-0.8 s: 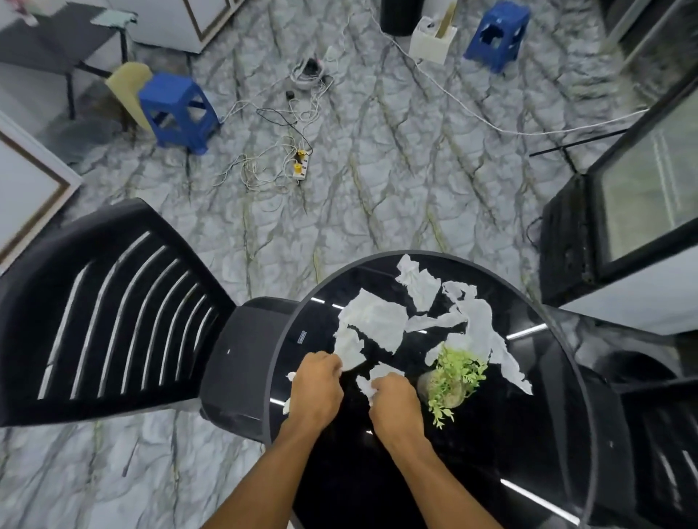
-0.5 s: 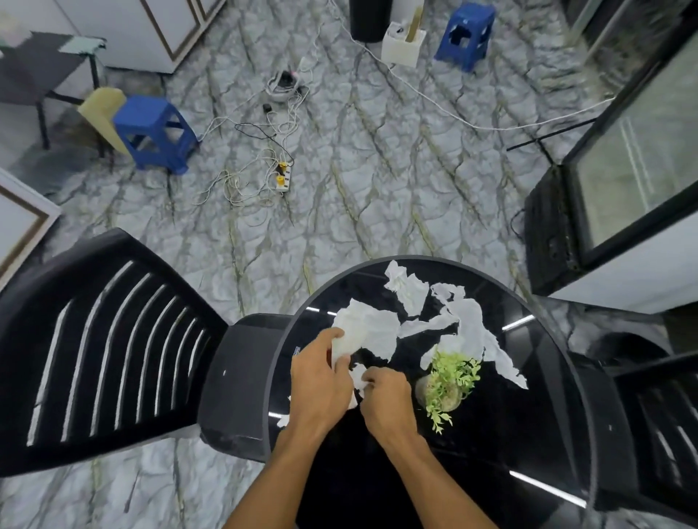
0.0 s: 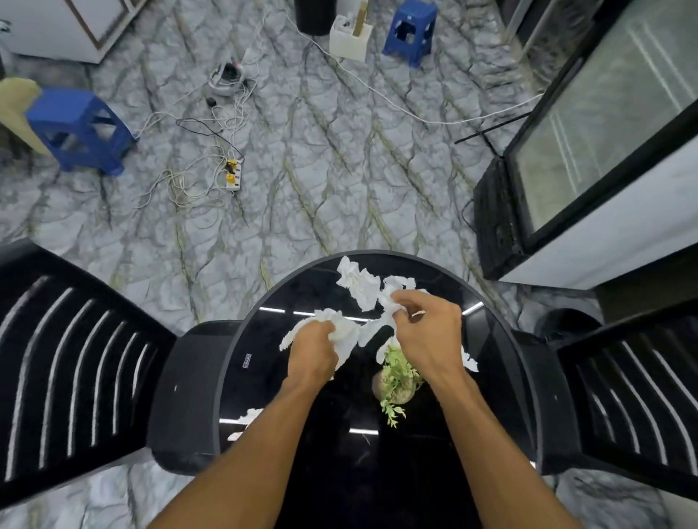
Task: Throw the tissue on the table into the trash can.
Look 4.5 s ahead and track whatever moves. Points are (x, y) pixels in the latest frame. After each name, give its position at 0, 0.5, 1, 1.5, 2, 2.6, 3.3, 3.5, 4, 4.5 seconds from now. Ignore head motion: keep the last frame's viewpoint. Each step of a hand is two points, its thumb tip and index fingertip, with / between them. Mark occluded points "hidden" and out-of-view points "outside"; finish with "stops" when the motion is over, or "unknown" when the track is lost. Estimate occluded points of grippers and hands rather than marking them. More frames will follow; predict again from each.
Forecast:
crumpled white tissue: (330, 332) (376, 283) (375, 293) (297, 306) (268, 419) (258, 368) (386, 319) (385, 319) (354, 315) (349, 342)
crumpled white tissue: (393, 305) (406, 300) (410, 301) (339, 298) (292, 366) (296, 371) (448, 328) (445, 330) (426, 328) (430, 369)
left hand: (318, 349)/(331, 337) (365, 284)/(374, 271) (369, 289)/(369, 277) (289, 308)/(287, 296) (259, 427)/(258, 416) (257, 391)/(261, 380) (391, 338)/(387, 328) (393, 345)/(388, 322) (354, 328)/(356, 318) (346, 365)/(348, 350)
right hand: (401, 309)/(391, 297) (411, 310)/(402, 306) (423, 310)/(409, 308) (352, 290)/(340, 287) (314, 401)/(309, 399) (324, 366)/(308, 374) (458, 345)/(457, 326) (441, 351)/(456, 337) (443, 336)/(438, 327) (442, 383)/(432, 369)

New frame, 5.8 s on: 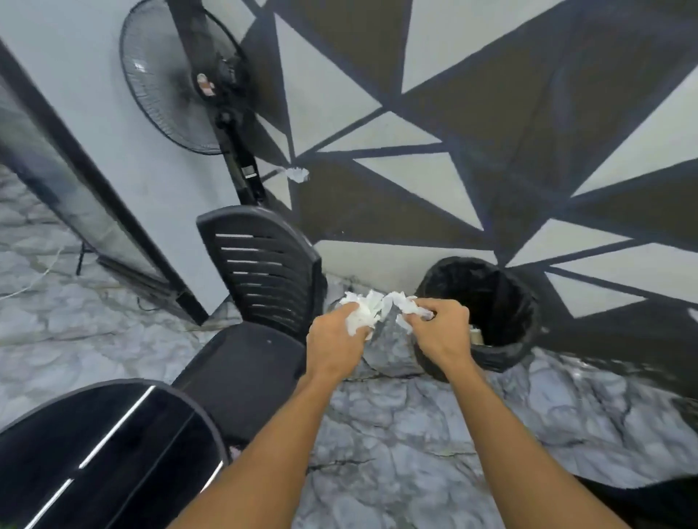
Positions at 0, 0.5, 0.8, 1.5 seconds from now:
crumpled white tissue: (364, 311) (479, 274) (508, 266) (493, 312)
crumpled white tissue: (408, 309) (528, 291) (549, 289) (508, 315)
left hand: (369, 328)/(360, 307) (479, 286)/(473, 270) (508, 275)/(505, 264) (493, 318)/(488, 310)
right hand: (408, 313)/(408, 305) (533, 303)/(529, 296) (550, 299)/(547, 291) (515, 320)/(513, 318)

